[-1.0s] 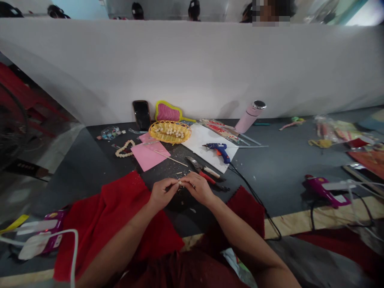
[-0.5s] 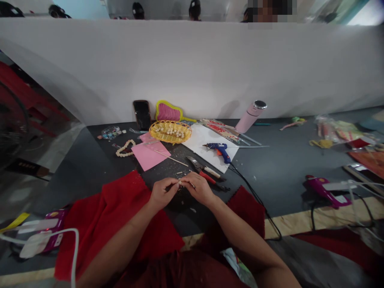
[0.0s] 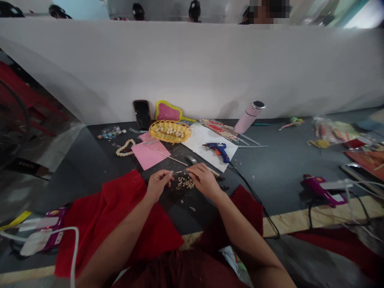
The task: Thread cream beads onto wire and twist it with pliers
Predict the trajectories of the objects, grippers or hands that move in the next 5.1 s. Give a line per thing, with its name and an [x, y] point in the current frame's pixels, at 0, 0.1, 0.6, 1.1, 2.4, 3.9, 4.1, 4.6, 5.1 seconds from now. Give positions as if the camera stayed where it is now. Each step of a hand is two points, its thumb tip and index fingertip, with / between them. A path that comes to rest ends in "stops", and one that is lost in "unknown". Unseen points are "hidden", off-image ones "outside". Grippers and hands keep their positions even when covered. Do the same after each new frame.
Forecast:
red-and-black handled cutting pliers: [199, 168] [199, 168] [201, 174] [213, 161] [180, 175] [184, 181] stops
short thin wooden stick: [178, 173] [176, 173] [177, 173] [177, 173] [168, 172] [169, 176] stops
right hand: [192, 173]/[186, 170] [197, 173]/[192, 169] [203, 177]/[204, 173] [205, 167]/[204, 161] [191, 182]/[185, 180] [193, 188]/[183, 173] stops

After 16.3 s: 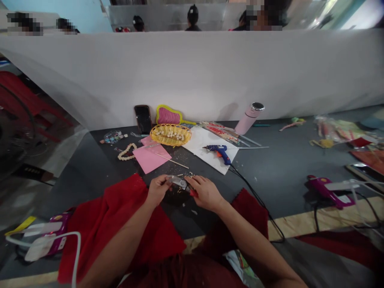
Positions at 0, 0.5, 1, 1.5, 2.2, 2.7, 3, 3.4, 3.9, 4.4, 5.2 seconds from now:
left hand: [173, 181]/[174, 184] [172, 179]/[172, 182] [173, 180]/[173, 183] [173, 179]/[173, 181] [173, 180]/[173, 184] [172, 179]/[172, 182] [172, 180]/[172, 183] [173, 180]/[173, 184] [172, 178]/[172, 181] [172, 179]/[172, 181] [168, 175]/[169, 170]

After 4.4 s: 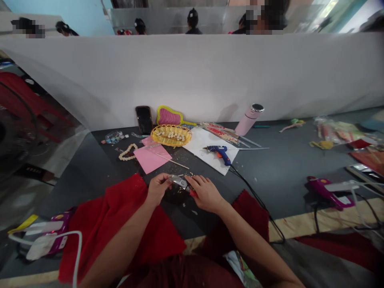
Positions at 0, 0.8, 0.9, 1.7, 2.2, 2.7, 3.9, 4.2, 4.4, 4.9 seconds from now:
red-and-black handled cutting pliers: [187, 186] [190, 182] [189, 182] [187, 184] [186, 185] [187, 184] [192, 177] [192, 178] [191, 178] [188, 182]
left hand: [173, 179]/[172, 181] [168, 175]/[169, 170] [169, 176]/[171, 170] [171, 178]/[173, 176] [171, 178]/[171, 177] [170, 177]/[172, 177] [169, 176]/[170, 170] [169, 176]/[169, 173] stops
right hand: [193, 193]/[185, 177] [197, 189]/[188, 174] [197, 189]/[188, 175] [195, 190]/[191, 188] [195, 191]/[191, 189] [195, 191]/[190, 188] [196, 184]/[193, 182] [196, 185]/[192, 183] [196, 185]/[192, 184] [193, 187]/[190, 186]

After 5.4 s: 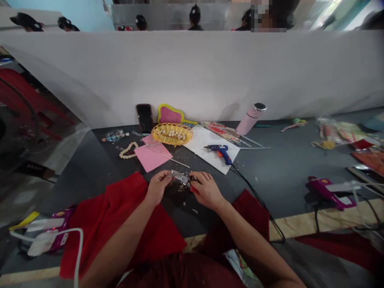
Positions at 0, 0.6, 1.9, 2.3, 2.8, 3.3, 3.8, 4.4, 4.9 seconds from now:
right hand: [193, 187]/[190, 186] [193, 187]/[191, 187] [194, 190]/[187, 178] [194, 191]/[186, 177] [195, 191]/[187, 180] [195, 192]/[186, 177] [196, 192]/[187, 180] [194, 192]/[186, 177] [195, 192]/[187, 180]

